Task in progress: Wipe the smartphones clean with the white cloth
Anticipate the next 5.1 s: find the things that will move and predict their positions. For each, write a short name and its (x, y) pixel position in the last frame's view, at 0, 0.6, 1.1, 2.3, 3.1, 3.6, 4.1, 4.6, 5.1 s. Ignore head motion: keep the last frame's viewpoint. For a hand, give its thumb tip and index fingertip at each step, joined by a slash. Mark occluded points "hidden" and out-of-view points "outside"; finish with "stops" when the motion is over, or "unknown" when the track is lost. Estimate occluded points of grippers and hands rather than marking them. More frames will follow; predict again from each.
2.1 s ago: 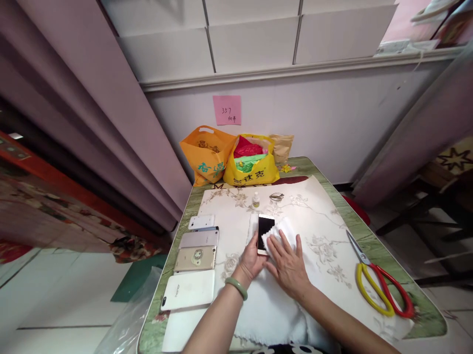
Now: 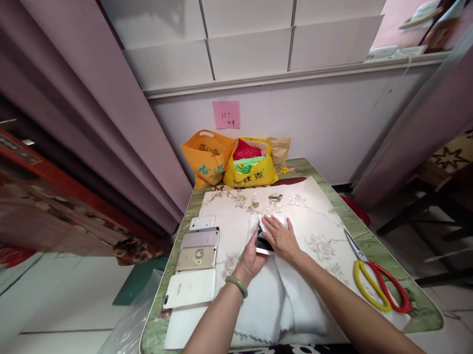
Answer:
smartphone with black screen: (264, 241) (266, 235) (264, 232) (269, 238) (268, 237) (274, 240) (266, 228) (265, 232) (267, 233)
left hand: (259, 230)/(265, 226) (259, 232)/(266, 228) (261, 235)/(263, 228) (269, 241)/(270, 232) (268, 240)/(269, 231) (274, 243)/(276, 234) (256, 231)/(262, 231) (266, 236)/(265, 230) (265, 236)/(265, 229)
right hand: (264, 233)/(262, 219) (281, 219)/(276, 213) (273, 263)/(270, 242) (278, 224)/(280, 231) (275, 234)/(282, 243) (284, 221)/(288, 231) (285, 231)/(288, 240) (281, 233)/(289, 244) (276, 246)/(282, 256)

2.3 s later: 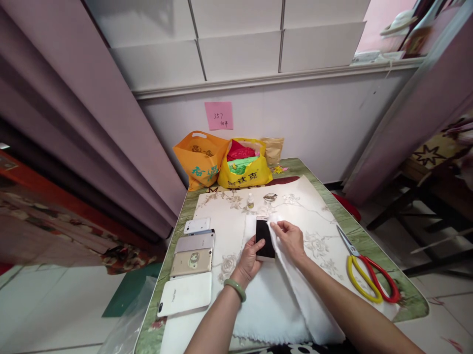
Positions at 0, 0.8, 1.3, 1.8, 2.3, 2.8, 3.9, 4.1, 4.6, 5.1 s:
smartphone with black screen: (265, 238) (263, 237) (270, 240) (261, 228) (261, 233) (262, 233) (267, 240) (262, 238) (267, 245) (265, 242)
left hand: (265, 241)/(266, 232) (264, 240)/(264, 231) (269, 243)/(272, 234) (251, 231)/(258, 232) (261, 236)/(261, 230) (261, 236)/(261, 229) (267, 243)/(266, 234) (258, 235)/(262, 233) (265, 238)/(268, 232) (259, 237)/(263, 236)
right hand: (273, 224)/(276, 231) (271, 233)/(277, 242) (279, 221)/(283, 230) (280, 231)/(283, 239) (276, 233)/(284, 243) (272, 246)/(278, 255) (288, 238)/(290, 253) (278, 248)/(285, 264) (273, 227)/(281, 239) (273, 255)/(283, 265)

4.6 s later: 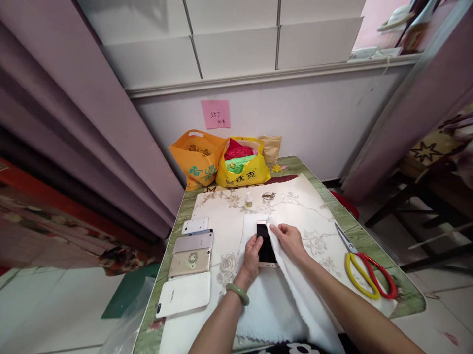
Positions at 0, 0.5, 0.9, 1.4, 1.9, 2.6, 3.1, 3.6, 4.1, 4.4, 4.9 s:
smartphone with black screen: (265, 244) (263, 241) (264, 245) (264, 242) (265, 246) (264, 245) (263, 236) (261, 235) stops
left hand: (263, 237)/(266, 231) (258, 236)/(261, 235) (263, 238)/(267, 233) (259, 237)/(263, 234) (265, 239)/(269, 234) (264, 238)/(268, 233) (252, 233)/(254, 230) (260, 237)/(255, 224) (260, 237)/(257, 227) stops
right hand: (271, 226)/(279, 238) (271, 254)/(282, 264) (271, 223)/(277, 234) (272, 255)/(281, 265) (274, 224)/(278, 233) (271, 225)/(278, 230) (282, 236)/(287, 245) (273, 246)/(279, 256) (274, 236)/(279, 247) (272, 245)/(279, 253) (273, 242)/(278, 247)

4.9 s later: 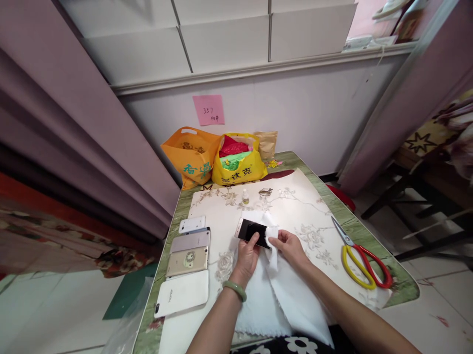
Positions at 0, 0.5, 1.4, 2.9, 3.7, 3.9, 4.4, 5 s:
smartphone with black screen: (255, 234) (257, 236) (256, 236) (257, 240) (258, 245) (259, 241) (257, 245) (257, 239)
right hand: (270, 238)/(276, 243) (274, 235)/(277, 245) (295, 228)/(284, 239) (276, 234)/(282, 245) (266, 235)/(272, 243) (270, 254)/(281, 262) (264, 222)/(271, 229) (281, 240)/(285, 250)

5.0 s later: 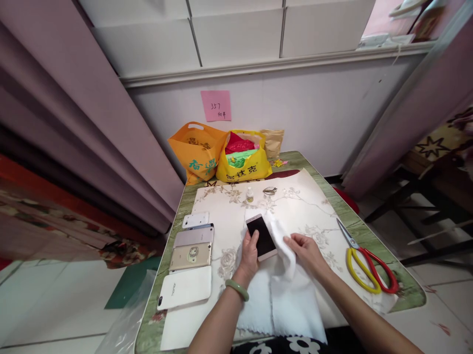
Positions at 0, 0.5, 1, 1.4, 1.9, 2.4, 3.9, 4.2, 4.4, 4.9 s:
smartphone with black screen: (261, 237) (264, 240) (264, 240) (265, 239) (258, 237) (261, 238) (269, 243) (266, 230) (263, 220) (256, 233)
left hand: (258, 232)/(259, 225) (264, 234)/(264, 225) (264, 235)/(265, 227) (263, 235)/(264, 228) (257, 232)/(259, 226) (259, 232)/(262, 228) (269, 239)/(271, 232) (259, 235)/(260, 226) (257, 231)/(256, 225) (260, 234)/(258, 225)
right hand: (286, 239)/(289, 250) (285, 240)/(281, 234) (279, 244)/(271, 238) (273, 240)/(277, 239) (269, 238)/(270, 234) (268, 236)/(273, 244) (273, 218)/(279, 229) (285, 215)/(286, 229) (280, 228)/(286, 241) (275, 232)/(282, 244)

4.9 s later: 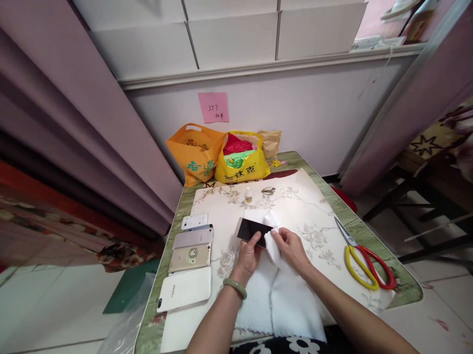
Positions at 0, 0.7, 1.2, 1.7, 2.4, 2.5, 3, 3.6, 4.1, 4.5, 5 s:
smartphone with black screen: (255, 233) (256, 233) (255, 232) (261, 240) (261, 240) (263, 241) (262, 242) (265, 246) (263, 244) (266, 247) hidden
left hand: (259, 233)/(257, 225) (261, 233)/(258, 224) (257, 232)/(256, 224) (263, 238)/(263, 231) (256, 231)/(261, 231) (260, 234)/(264, 233) (256, 231)/(265, 234) stops
right hand: (273, 232)/(280, 243) (275, 228)/(282, 240) (267, 248)/(278, 255) (287, 228)/(289, 238) (279, 242)/(285, 255) (280, 245)/(287, 256) (275, 253)/(272, 245) (272, 235)/(279, 244) (271, 252)/(280, 260) (267, 226)/(274, 233) (271, 244)/(280, 250)

